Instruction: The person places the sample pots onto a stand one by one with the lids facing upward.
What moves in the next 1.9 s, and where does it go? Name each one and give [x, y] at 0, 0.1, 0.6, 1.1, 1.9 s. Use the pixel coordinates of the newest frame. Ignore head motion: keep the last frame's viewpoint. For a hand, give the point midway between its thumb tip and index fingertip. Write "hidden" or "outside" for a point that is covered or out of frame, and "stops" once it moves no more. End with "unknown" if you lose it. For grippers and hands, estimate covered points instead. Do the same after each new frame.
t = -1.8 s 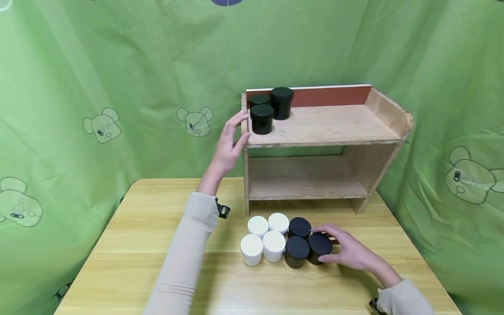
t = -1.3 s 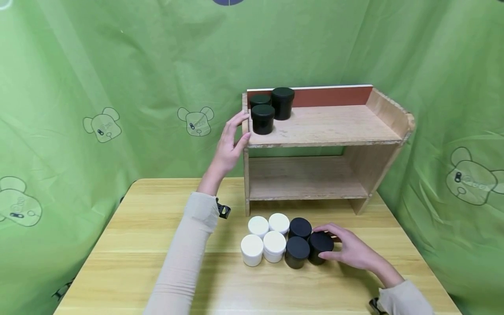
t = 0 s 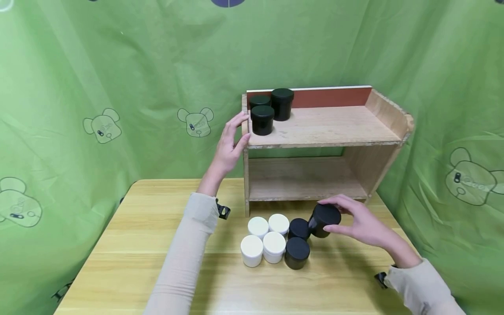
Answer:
black sample pot: [324, 220] [324, 217] [325, 191] [327, 162] [316, 120]
right hand: [333, 214] [333, 211] [336, 187] [340, 158] [329, 113]

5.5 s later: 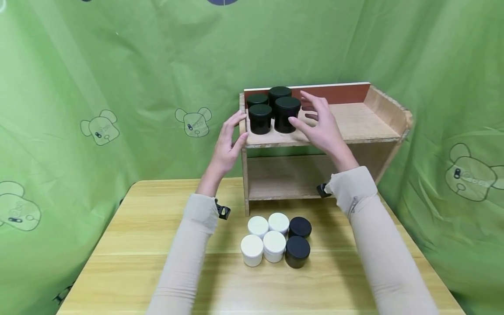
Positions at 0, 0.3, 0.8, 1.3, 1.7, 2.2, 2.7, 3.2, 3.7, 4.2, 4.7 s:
black sample pot: [299, 227] [299, 227] [299, 227] [299, 227] [299, 227] [300, 228] [300, 227] [304, 223] [305, 217] [307, 207] [308, 194]
right hand: [306, 106] [312, 115] [313, 144] [313, 190] [316, 215] [313, 224] [312, 224] [315, 217] [318, 211] [321, 202] [322, 189]

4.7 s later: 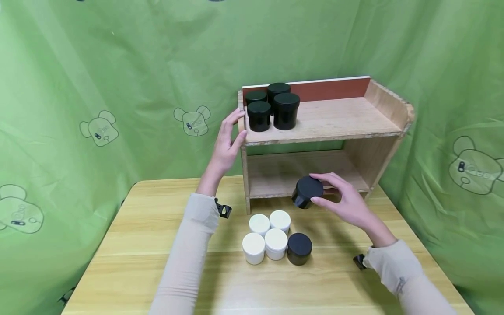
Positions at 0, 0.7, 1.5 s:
black sample pot: [308, 192] [314, 161] [321, 115]
right hand: [323, 186] [333, 157] [340, 109]

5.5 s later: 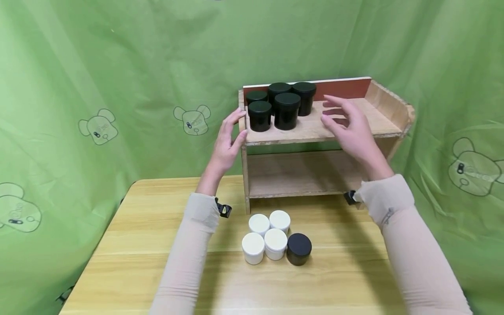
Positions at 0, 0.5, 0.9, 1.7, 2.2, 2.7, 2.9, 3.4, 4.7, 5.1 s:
black sample pot: [298, 249] [298, 249] [298, 249] [298, 249] [299, 248] [303, 246] [304, 241] [308, 219] [312, 165] [319, 137]
right hand: [334, 106] [334, 153] [329, 192] [320, 235] [310, 243] [313, 241] [315, 236] [319, 216] [324, 162] [332, 134]

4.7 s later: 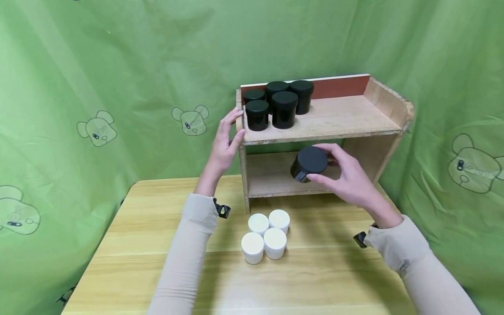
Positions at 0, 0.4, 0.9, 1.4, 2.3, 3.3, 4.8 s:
black sample pot: [310, 164] [316, 137] [322, 110] [318, 102] [311, 106] stops
right hand: [323, 161] [330, 133] [335, 103] [331, 95] [324, 98] [324, 97] [328, 118]

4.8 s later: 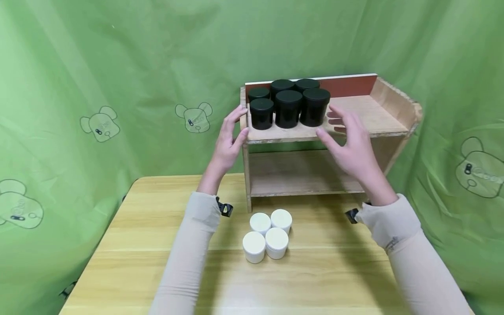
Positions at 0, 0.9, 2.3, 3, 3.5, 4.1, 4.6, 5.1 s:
white sample pot: [281, 220] [281, 220] [281, 219] [285, 215] [290, 207] [291, 196] [295, 180] [298, 159]
right hand: [334, 118] [301, 196] [292, 218] [297, 210] [303, 202] [304, 193] [309, 177] [313, 156]

